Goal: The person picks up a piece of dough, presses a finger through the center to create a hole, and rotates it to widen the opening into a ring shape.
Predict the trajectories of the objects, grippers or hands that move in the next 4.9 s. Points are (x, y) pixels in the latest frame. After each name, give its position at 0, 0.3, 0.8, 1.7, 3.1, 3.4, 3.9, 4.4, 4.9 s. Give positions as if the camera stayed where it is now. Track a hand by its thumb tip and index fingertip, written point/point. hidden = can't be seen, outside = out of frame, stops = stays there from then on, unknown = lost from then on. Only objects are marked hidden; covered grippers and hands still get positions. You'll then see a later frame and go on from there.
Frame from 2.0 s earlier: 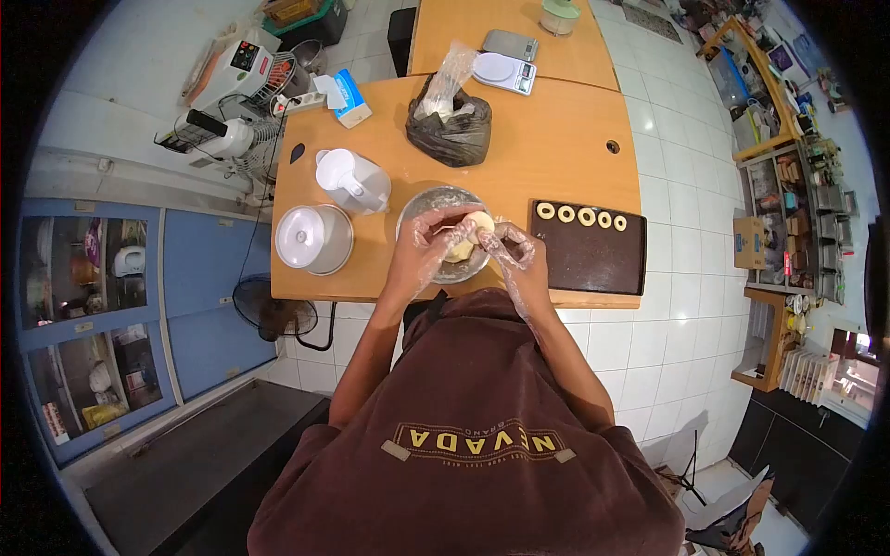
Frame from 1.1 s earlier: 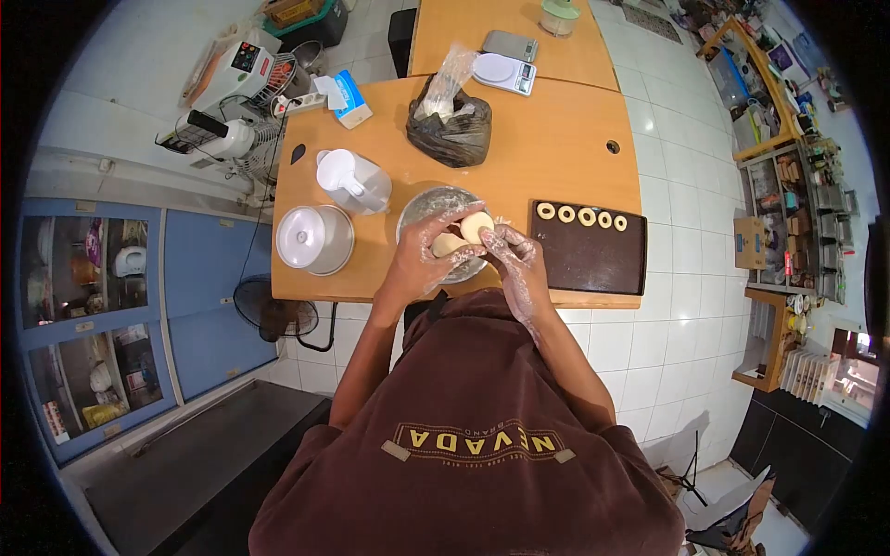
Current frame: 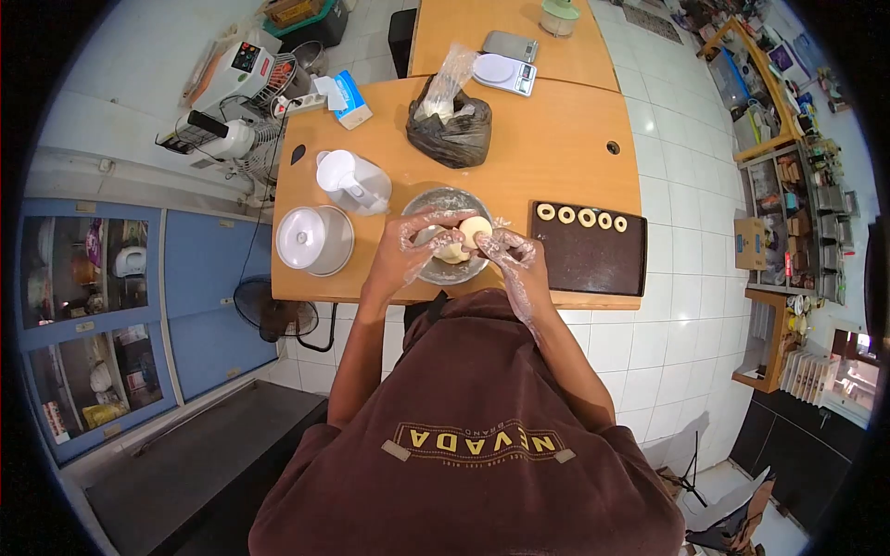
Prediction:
small round dough piece: (476, 231) (477, 228) (478, 228) (481, 229) (474, 236) (474, 238) (464, 239) (454, 246) (455, 250)
left hand: (455, 242)/(461, 214) (465, 249)/(469, 215) (454, 241)/(455, 215) (462, 233)/(466, 214) (460, 240)/(468, 221) (461, 243)/(470, 222) (420, 205)/(479, 197) (394, 192)/(471, 167) (388, 202)/(464, 169)
right hand: (481, 242)/(473, 241) (484, 236)/(474, 235) (482, 237)/(475, 237) (479, 242)/(478, 250) (476, 250)/(474, 248) (477, 247)/(476, 245) (468, 250)/(467, 252) (489, 245)/(518, 210) (461, 257)/(507, 201)

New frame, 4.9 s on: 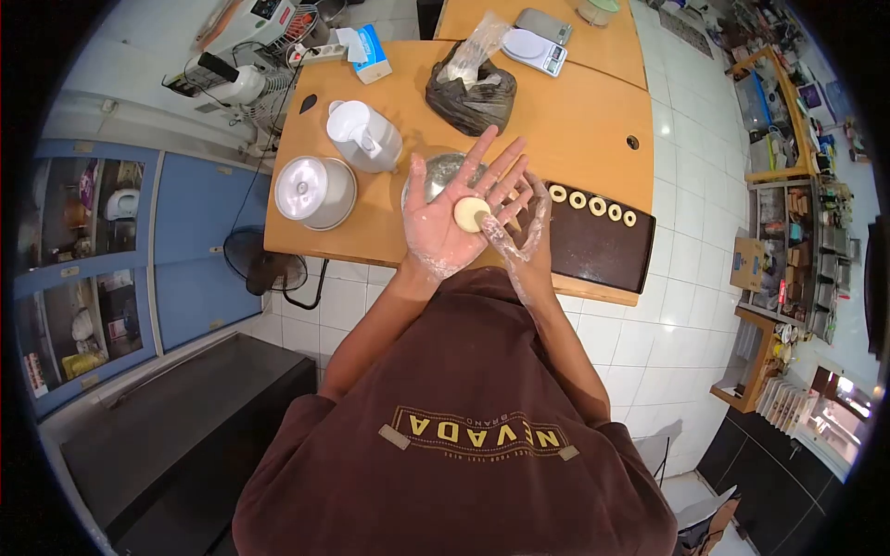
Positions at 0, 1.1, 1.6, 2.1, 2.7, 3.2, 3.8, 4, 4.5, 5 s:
small round dough piece: (471, 214) (344, 187) (337, 180) (336, 182) (321, 183) (317, 189) (338, 185) (343, 180) (352, 179) (355, 170)
left hand: (408, 151)/(494, 131) (294, 128)/(370, 99) (308, 116)/(382, 105) (306, 116)/(378, 107) (289, 124)/(359, 106) (283, 128)/(352, 111) (341, 171)/(359, 157) (334, 162)/(354, 143) (343, 160)/(355, 140) (343, 170)/(354, 157)
right hand: (477, 222)/(530, 172) (341, 193)/(427, 132) (335, 174)/(430, 131) (344, 173)/(419, 132) (308, 190)/(390, 135) (317, 203)/(328, 174) (355, 183)/(368, 169) (358, 180)/(373, 164) (348, 187)/(359, 180) (353, 182)/(362, 178)

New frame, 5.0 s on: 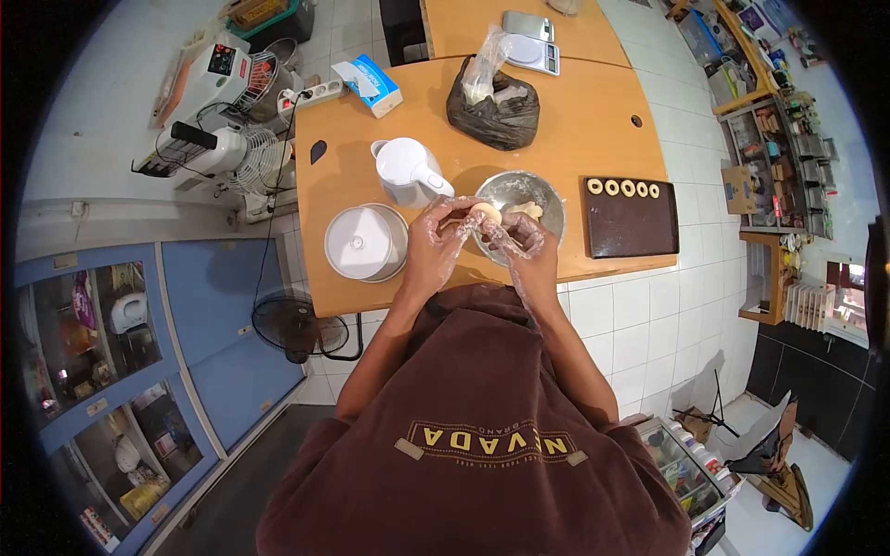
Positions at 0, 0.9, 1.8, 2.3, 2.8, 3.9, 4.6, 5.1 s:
small round dough piece: (485, 215) (488, 216) (498, 217) (501, 217) (531, 206) (588, 189) (626, 210) (628, 218)
left hand: (478, 218)/(480, 202) (479, 218)/(481, 197) (488, 222)/(493, 204) (492, 220)/(495, 201) (522, 208)/(529, 184) (588, 199)/(581, 175) (571, 150)/(621, 121) (576, 166)/(617, 132)
right hand: (488, 228)/(489, 222) (491, 223)/(486, 224) (499, 224)/(496, 227) (503, 228)/(501, 232) (531, 217)/(527, 214) (595, 195)/(587, 202) (642, 206)/(666, 165) (635, 218)/(645, 164)

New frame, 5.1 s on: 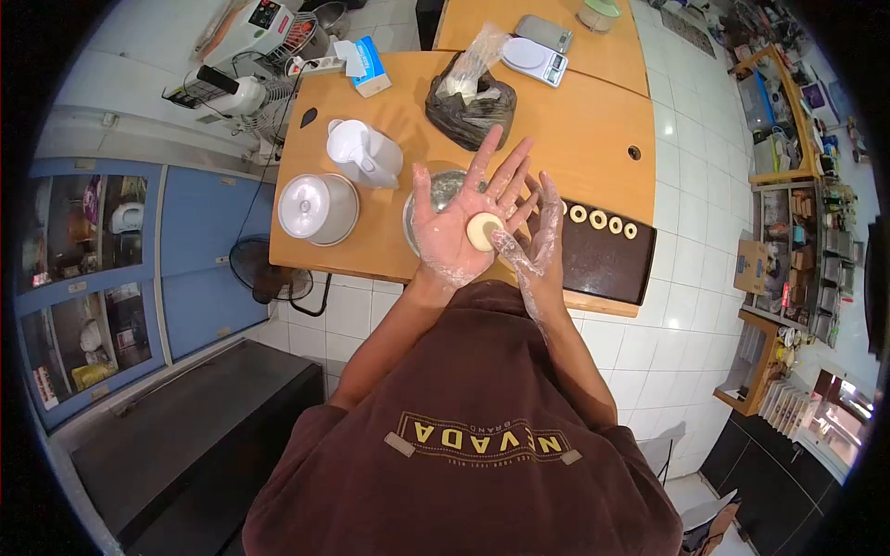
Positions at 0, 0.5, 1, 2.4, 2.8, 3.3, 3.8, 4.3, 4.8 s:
small round dough piece: (484, 231) (488, 235) (483, 243) (489, 245) (489, 248) (489, 247) (489, 253) (481, 258) (504, 226)
left hand: (409, 162)/(497, 132) (410, 167)/(504, 135) (399, 179)/(493, 144) (403, 183)/(492, 154) (433, 183)/(511, 164) (444, 194)/(513, 183) (432, 184)/(511, 177) (444, 189)/(506, 195) (489, 236)/(492, 219)
right hand: (494, 232)/(543, 177) (487, 240)/(543, 179) (480, 251)/(531, 185) (484, 245)/(521, 190) (483, 249)/(531, 189) (487, 248)/(524, 199) (508, 246)/(508, 221) (496, 257)/(494, 242) (513, 234)/(516, 224)

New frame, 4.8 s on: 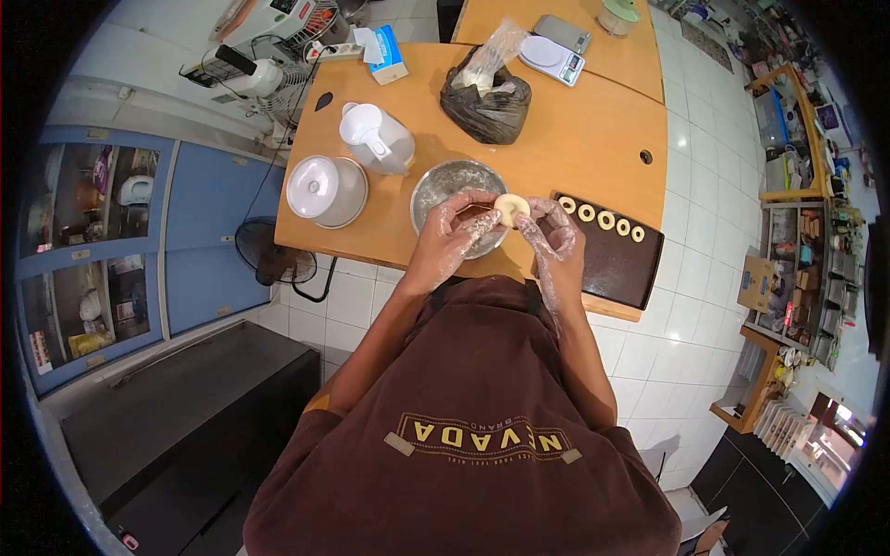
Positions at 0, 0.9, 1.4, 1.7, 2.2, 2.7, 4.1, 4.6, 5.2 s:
small round dough piece: (510, 210) (510, 217) (503, 218) (503, 219) (506, 222) (509, 217) (497, 216) (492, 222) (445, 206)
left hand: (495, 218)/(498, 202) (498, 223)/(498, 203) (494, 217)/(495, 201) (494, 221)/(495, 204) (500, 233)/(499, 209) (500, 229)/(500, 208) (483, 217)/(490, 203) (478, 223)/(483, 208) (434, 210)/(438, 191)
right hand: (519, 218)/(522, 209) (512, 225)/(513, 216) (509, 227)/(508, 218) (503, 228)/(505, 220) (505, 230)/(509, 220) (510, 227)/(515, 215) (511, 225)/(512, 215) (490, 227)/(492, 217) (445, 211)/(448, 205)

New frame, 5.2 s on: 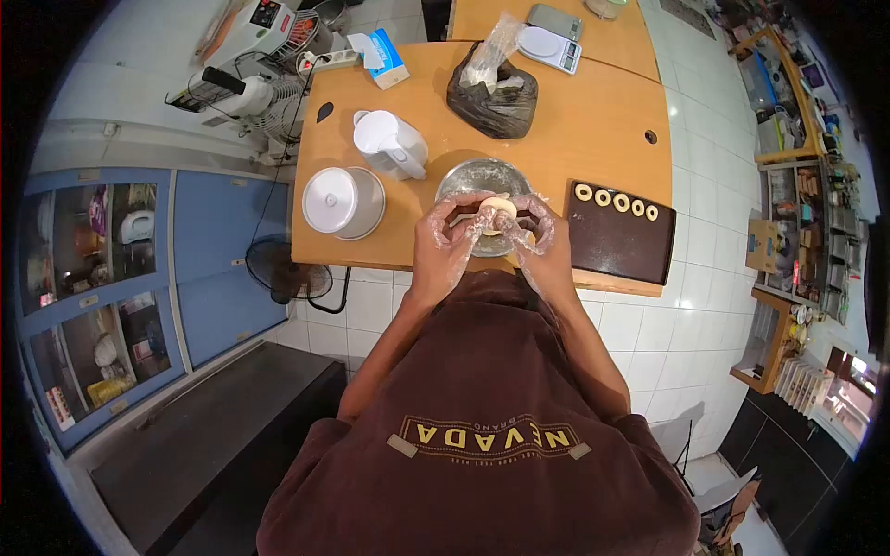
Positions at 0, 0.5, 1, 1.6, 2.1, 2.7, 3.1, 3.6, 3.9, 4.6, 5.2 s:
small round dough piece: (496, 213) (481, 196) (504, 202) (501, 211) (499, 211) (500, 214) (496, 208) (494, 208) (494, 203) (500, 206) (503, 207)
left hand: (487, 218)/(487, 198) (469, 199)/(472, 182) (485, 205)/(492, 194) (492, 220)/(492, 201) (492, 217)/(494, 204) (491, 221)/(496, 206) (488, 215)/(494, 201) (477, 223)/(482, 202) (481, 216)/(486, 198) (488, 217)/(491, 201) (493, 221)/(494, 203)
right hand: (497, 217)/(498, 211) (494, 210)/(499, 197) (512, 205)/(517, 194) (497, 220)/(508, 207) (497, 220)/(502, 208) (497, 223)/(502, 210) (492, 219)/(501, 208) (494, 218)/(506, 204) stops

